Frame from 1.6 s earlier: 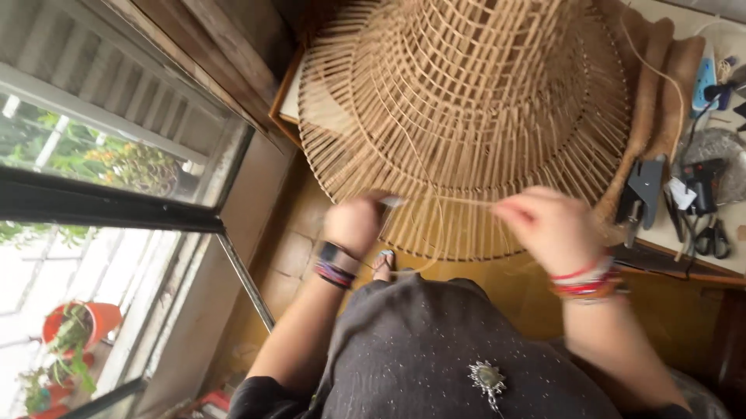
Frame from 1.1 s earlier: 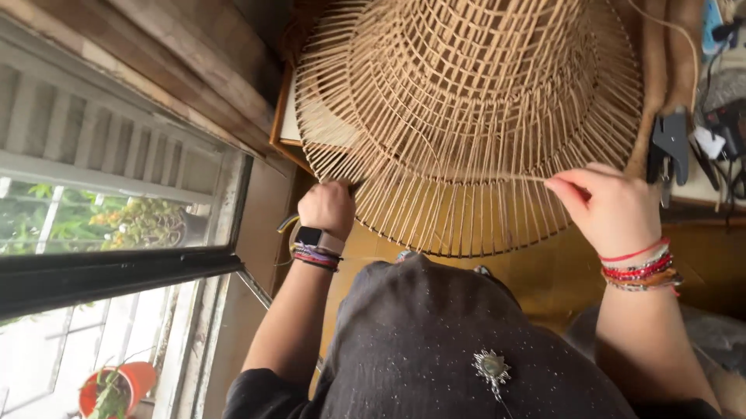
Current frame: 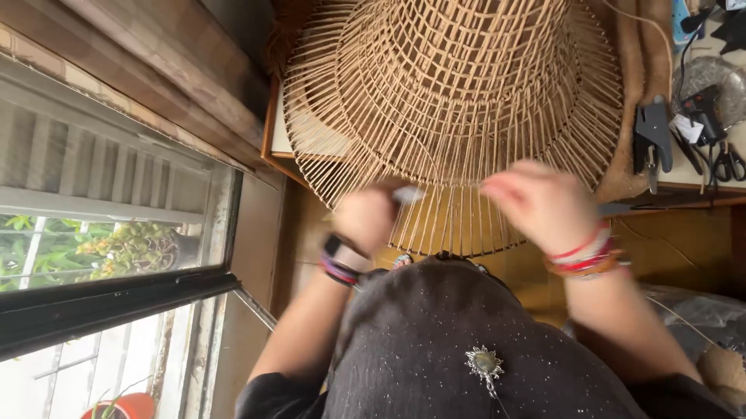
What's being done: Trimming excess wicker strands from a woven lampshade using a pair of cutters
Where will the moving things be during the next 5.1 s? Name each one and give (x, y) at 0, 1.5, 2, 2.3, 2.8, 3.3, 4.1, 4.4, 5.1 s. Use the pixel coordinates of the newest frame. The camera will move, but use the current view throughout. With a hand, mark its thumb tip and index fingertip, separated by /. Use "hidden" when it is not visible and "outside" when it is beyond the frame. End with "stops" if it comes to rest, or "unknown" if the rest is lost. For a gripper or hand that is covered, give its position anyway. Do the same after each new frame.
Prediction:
yellow and black pliers: (399, 197) (441, 214) (452, 217) (436, 213) (421, 199) (474, 190) (477, 202) (473, 209) (458, 198)
long thin wicker strand: (445, 185) (447, 201) (456, 200) (456, 200) (422, 143) (405, 144) (414, 149) (417, 157) (422, 164)
left hand: (392, 201)/(408, 189) (442, 198)/(437, 203) (457, 205)/(453, 213) (442, 217)/(451, 206) (431, 152)/(443, 151) (406, 172)/(402, 174) (413, 170)/(404, 156) (442, 176)/(436, 179) (430, 164)/(423, 168)
right hand: (485, 187)/(487, 185) (465, 202)/(467, 200) (469, 202)/(470, 200) (468, 201)/(469, 202) (421, 241)/(417, 215) (481, 217)/(468, 214) (489, 224)/(495, 219) (469, 230)/(483, 230) (471, 225)/(456, 222)

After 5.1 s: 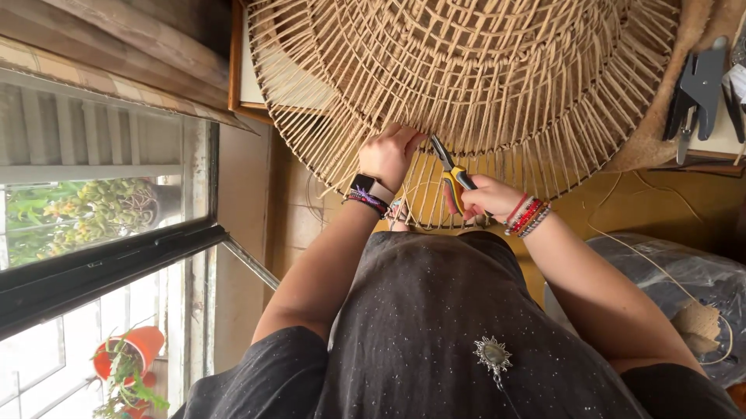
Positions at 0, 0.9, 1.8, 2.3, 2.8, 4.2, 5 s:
yellow and black pliers: (453, 173) (499, 182) (536, 171) (500, 163) (540, 156) (553, 146) (587, 134)
long thin wicker strand: (414, 134) (414, 143) (428, 141) (410, 142) (429, 143) (438, 138) (457, 138)
left hand: (423, 134)/(415, 137) (460, 155)/(452, 154) (494, 157)/(488, 152) (461, 152)/(454, 159) (497, 151)/(490, 149) (500, 148)/(491, 148) (544, 127)/(533, 128)
right hand: (465, 206)/(449, 200) (498, 208)/(503, 197) (541, 201)/(544, 187) (526, 188)/(504, 185) (555, 184)/(554, 172) (583, 169)/(559, 167) (607, 158)/(593, 148)

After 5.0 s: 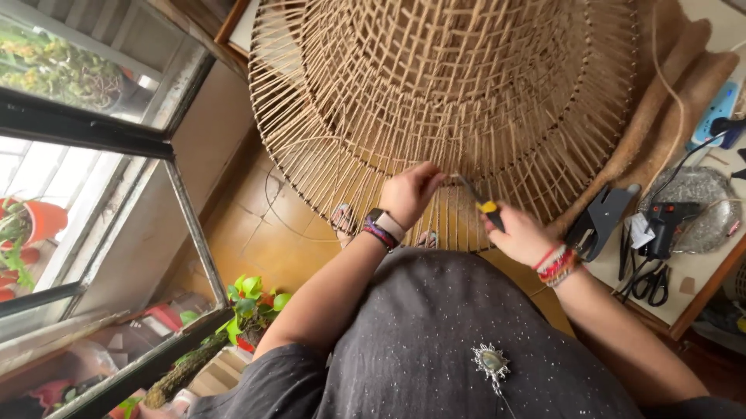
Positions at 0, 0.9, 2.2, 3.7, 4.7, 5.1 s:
yellow and black pliers: (486, 205) (530, 213) (385, 184) stops
long thin wicker strand: (379, 155) (431, 159) (420, 156) (439, 153) (437, 150) (432, 153)
left hand: (447, 178)/(440, 176) (461, 202)/(455, 195) (386, 189)/(390, 175) stops
right hand: (491, 232)/(487, 220) (541, 238)/(544, 207) (462, 152)/(461, 156) (498, 168)/(500, 174) (485, 154)/(489, 152) (468, 150)/(473, 149)

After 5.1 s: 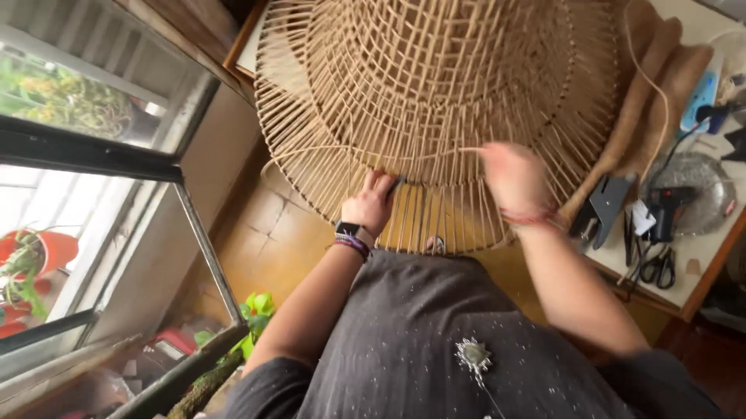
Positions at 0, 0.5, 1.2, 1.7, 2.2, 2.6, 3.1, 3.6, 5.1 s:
long thin wicker strand: (437, 155) (474, 156) (437, 151) (456, 148) (475, 152) (469, 154) (477, 152) (468, 152) (469, 157)
right hand: (471, 150)/(476, 149) (558, 160)/(554, 157) (458, 155)/(460, 155) (491, 145)/(496, 143) (541, 151)/(548, 148) (520, 153)/(525, 151) (540, 163)/(546, 162) (497, 154)/(505, 161) (502, 167)/(502, 171)

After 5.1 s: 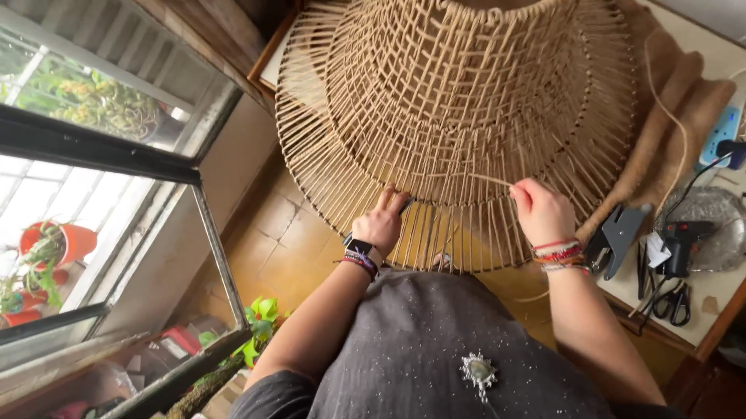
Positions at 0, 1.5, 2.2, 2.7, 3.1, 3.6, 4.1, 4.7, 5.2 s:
woven wicker lampshade: (457, 102) (457, 102) (457, 102) (457, 102) (457, 102) (457, 102) (454, 95) (452, 77) (460, 89)
yellow and black pliers: (403, 207) (374, 179) (424, 197) (428, 196) (390, 209) (428, 199) (385, 195) (344, 171) (340, 74)
long thin wicker strand: (480, 177) (458, 172) (465, 169) (471, 166) (474, 167) (466, 171) stops
left hand: (397, 217)/(406, 197) (370, 160)/(369, 132) (416, 185)/(407, 160) (418, 183)/(408, 159) (389, 195)/(387, 167) (424, 206)/(442, 165) (390, 205)/(395, 164) (350, 180)/(353, 154) (338, 84)/(343, 66)
right hand: (513, 189)/(513, 193) (489, 168)/(505, 192) (486, 170)/(505, 185) (494, 163)/(510, 182) (503, 165)/(504, 187) (485, 170)/(501, 191) (498, 158)/(507, 138) (435, 18)/outside outside

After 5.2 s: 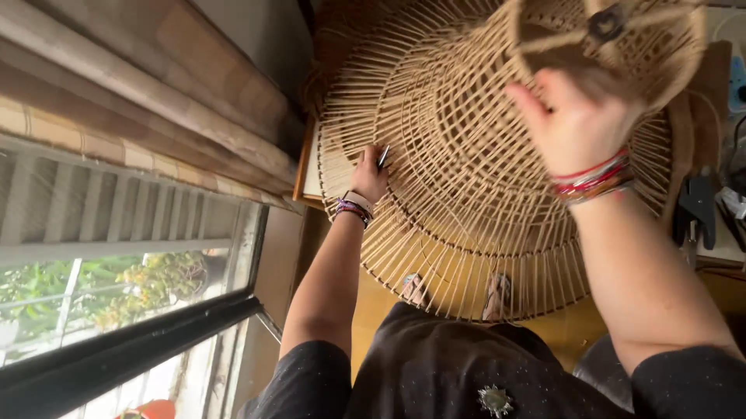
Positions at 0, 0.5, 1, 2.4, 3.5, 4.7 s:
woven wicker lampshade: (507, 134) (494, 139) (491, 150) stops
yellow and black pliers: (381, 161) (382, 217) (521, 320) (474, 321) (348, 285) (371, 287)
long thin wicker strand: (425, 204) (450, 217) (546, 233) (476, 268) (481, 244) (465, 251)
left hand: (383, 170)/(381, 152) (384, 224)/(388, 200) (528, 309)/(544, 286) (445, 308)/(448, 302) (378, 275)/(381, 269) (383, 278)/(387, 284)
right hand: (504, 71)/(536, 84) (464, 234)/(469, 209) (643, 276)/(650, 290) (532, 318)/(529, 312) (552, 310)/(555, 300) (513, 305)/(517, 297)

